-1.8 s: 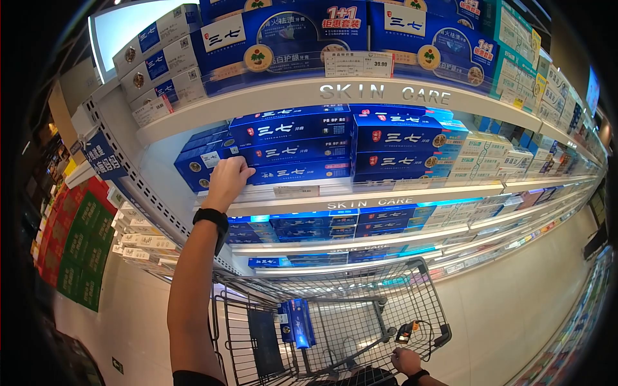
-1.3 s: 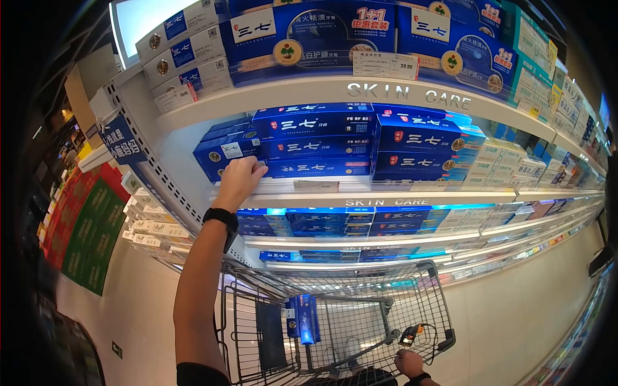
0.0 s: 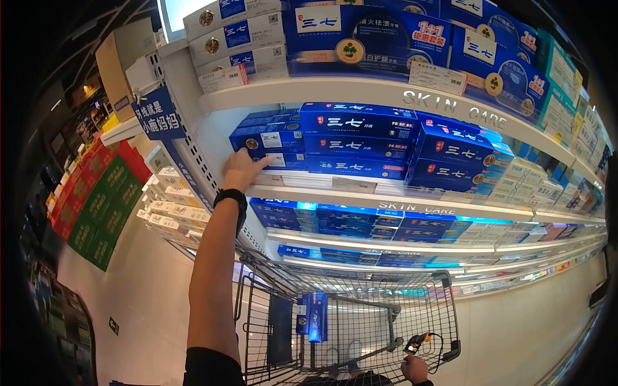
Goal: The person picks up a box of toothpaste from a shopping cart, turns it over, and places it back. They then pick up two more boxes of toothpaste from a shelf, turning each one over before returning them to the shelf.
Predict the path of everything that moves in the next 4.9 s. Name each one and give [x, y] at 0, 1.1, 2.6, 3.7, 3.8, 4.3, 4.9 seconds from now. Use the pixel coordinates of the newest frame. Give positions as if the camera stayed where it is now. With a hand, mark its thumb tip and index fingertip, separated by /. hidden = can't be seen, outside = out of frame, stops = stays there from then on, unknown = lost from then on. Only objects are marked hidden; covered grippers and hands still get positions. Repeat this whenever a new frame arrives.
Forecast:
metal wire shopping cart: [346, 326] [346, 326] [346, 326] [346, 331] [346, 332] [353, 340] [363, 344]
left hand: [271, 160]/[248, 160] [270, 163]/[246, 159] outside outside/[316, 385] outside/[314, 385] outside outside
right hand: [403, 364]/[406, 360] [403, 364]/[406, 363] [401, 362]/[403, 360] [420, 362]/[422, 363] [420, 363]/[421, 364] [427, 373]/[426, 374] [440, 377]/[441, 377]

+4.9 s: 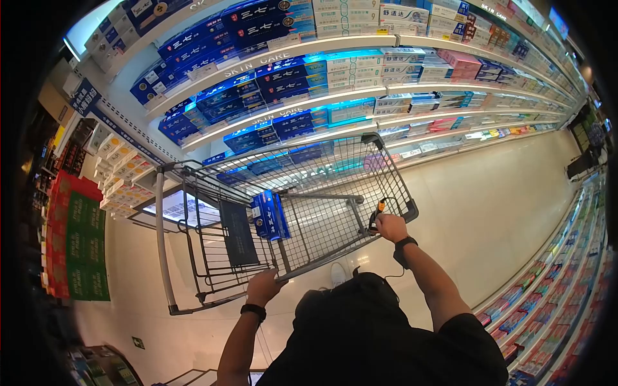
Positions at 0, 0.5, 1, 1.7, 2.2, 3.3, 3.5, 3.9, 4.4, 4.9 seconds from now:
metal wire shopping cart: [295, 214] [299, 212] [302, 207] [314, 195] [315, 194] [307, 188] stops
left hand: [287, 283]/[276, 274] [297, 280]/[284, 274] [297, 275]/[285, 269] [312, 256]/[304, 254] [316, 254]/[304, 248] [315, 246]/[304, 242] [316, 247]/[304, 243] [318, 246]/[304, 241] [319, 247]/[304, 240] [275, 115]/[258, 103]
right hand: [377, 220]/[380, 222] [382, 221]/[385, 221] [384, 214]/[387, 215] [394, 200]/[398, 201] [394, 195]/[398, 196] [391, 183]/[393, 184] [391, 183]/[393, 183] [390, 183]/[393, 183] [390, 184]/[393, 184] [359, 103]/[359, 97]

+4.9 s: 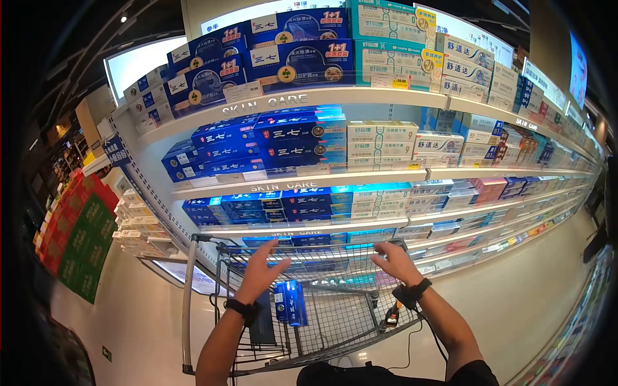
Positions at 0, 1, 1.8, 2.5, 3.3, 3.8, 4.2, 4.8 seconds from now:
blue toothpaste box with light-blue end: [299, 130] [303, 134] [293, 142] [315, 251] [350, 324] [351, 328] stops
left hand: [289, 262]/[276, 241] [265, 146]/[254, 140] [242, 141]/[244, 150] [257, 256]/[266, 246] [298, 341]/[295, 312] [301, 344]/[295, 316] [299, 339]/[300, 315] [311, 340]/[304, 314]
right hand: [373, 257]/[376, 246] [334, 140]/[348, 118] [326, 147]/[338, 123] [361, 269]/[378, 236] [391, 333]/[411, 296] [419, 324]/[416, 299] [423, 322]/[412, 302] [419, 319]/[409, 305]

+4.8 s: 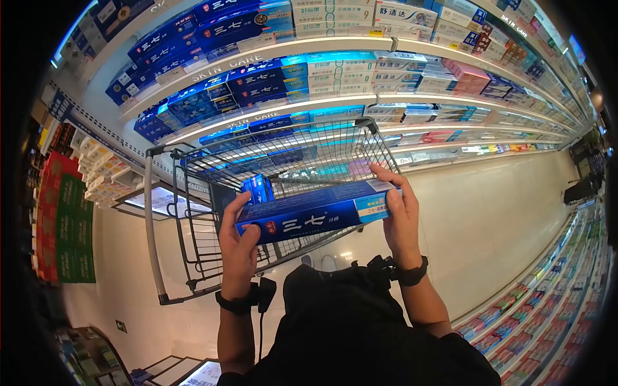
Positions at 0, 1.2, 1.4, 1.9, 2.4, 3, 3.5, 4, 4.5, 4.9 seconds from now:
blue toothpaste box with light-blue end: [314, 212] [325, 203] [319, 201] [316, 196] [312, 197] [306, 211] [301, 214] [310, 211] [301, 187] [298, 187]
left hand: [256, 225]/[248, 194] [247, 203]/[257, 189] [240, 203]/[257, 193] [255, 218]/[256, 199] [240, 210]/[253, 199] [227, 212]/[240, 196] [212, 216]/[229, 196] [220, 218]/[233, 195] [213, 192]/[227, 171] [216, 200]/[220, 174]
right hand: [392, 191]/[379, 175] [389, 198]/[383, 167] [372, 205]/[375, 172] [381, 180]/[378, 162] [376, 187]/[378, 155] [345, 225]/[365, 166] [357, 225]/[370, 169] [389, 199]/[380, 162] [391, 182]/[376, 155] [384, 179]/[374, 152]

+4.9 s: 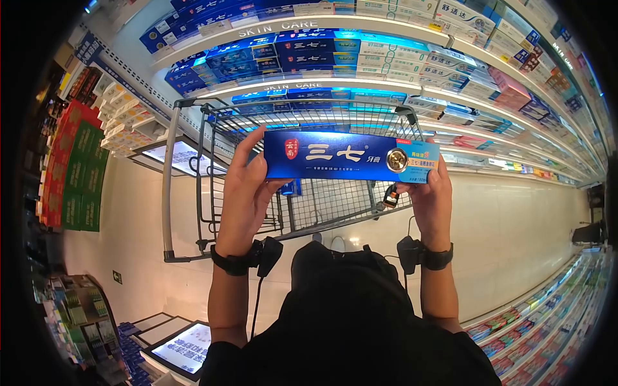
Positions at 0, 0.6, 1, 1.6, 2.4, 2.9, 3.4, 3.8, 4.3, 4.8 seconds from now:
blue toothpaste box with light-blue end: [351, 158] [351, 150] [363, 151] [379, 169] [375, 188] [369, 189] [352, 178] [366, 185] [365, 189] [373, 184]
left hand: [261, 154]/[265, 129] [283, 165]/[262, 127] [308, 180]/[294, 148] [326, 190]/[319, 167] [315, 224]/[313, 192] [335, 237]/[329, 203] [335, 221]/[327, 196] [333, 218]/[325, 193] [314, 196]/[294, 158] [310, 184]/[303, 162]
right hand: [436, 169]/[425, 141] [436, 152]/[430, 122] [426, 149]/[426, 123] [378, 184]/[375, 175] [426, 170]/[413, 161] [391, 170]/[384, 163] [347, 204]/[349, 192] [357, 210]/[362, 193] [434, 190]/[414, 179] [432, 189]/[422, 178]

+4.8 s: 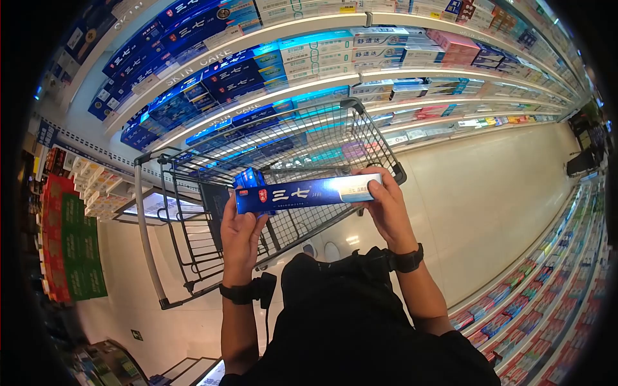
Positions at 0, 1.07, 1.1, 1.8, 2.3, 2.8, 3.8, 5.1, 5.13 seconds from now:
left hand: [249, 211]/[242, 191] [238, 220]/[247, 198] [238, 221]/[246, 197] [240, 221]/[234, 187] [245, 214]/[245, 189] [239, 205]/[249, 199] [247, 210]/[254, 193] [243, 215]/[242, 183] [243, 215]/[242, 184]
right hand: [372, 180]/[362, 171] [374, 194]/[370, 157] [374, 194]/[370, 156] [368, 188]/[368, 156] [365, 187]/[363, 165] [363, 185]/[362, 174] [366, 181]/[363, 172] [384, 174]/[377, 164] [383, 174]/[377, 164]

